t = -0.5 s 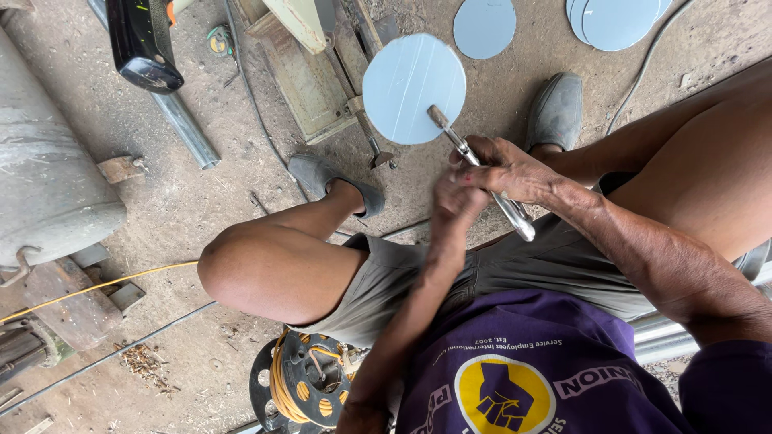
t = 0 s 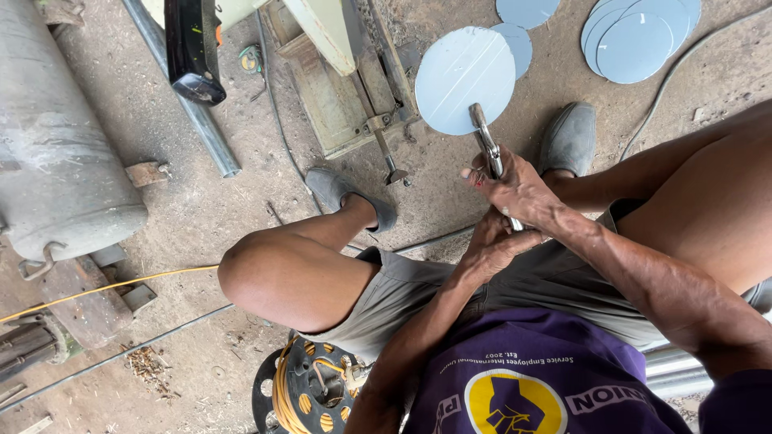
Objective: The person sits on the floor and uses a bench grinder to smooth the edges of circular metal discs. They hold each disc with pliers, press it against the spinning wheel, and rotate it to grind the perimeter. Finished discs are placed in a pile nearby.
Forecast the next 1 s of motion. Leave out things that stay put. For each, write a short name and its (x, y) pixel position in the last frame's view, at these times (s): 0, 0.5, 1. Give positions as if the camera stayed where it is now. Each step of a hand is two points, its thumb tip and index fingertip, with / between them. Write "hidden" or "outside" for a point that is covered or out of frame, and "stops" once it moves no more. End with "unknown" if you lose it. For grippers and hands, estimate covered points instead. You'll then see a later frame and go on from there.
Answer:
metal locking pliers: (495, 163) (487, 151) (442, 112)
light blue metal disc: (464, 80) (462, 62) (442, 21)
left hand: (542, 235)/(536, 217) (513, 228)/(484, 208) outside
right hand: (467, 175)/(473, 171) (458, 161)/(465, 150) (426, 125)/(430, 112)

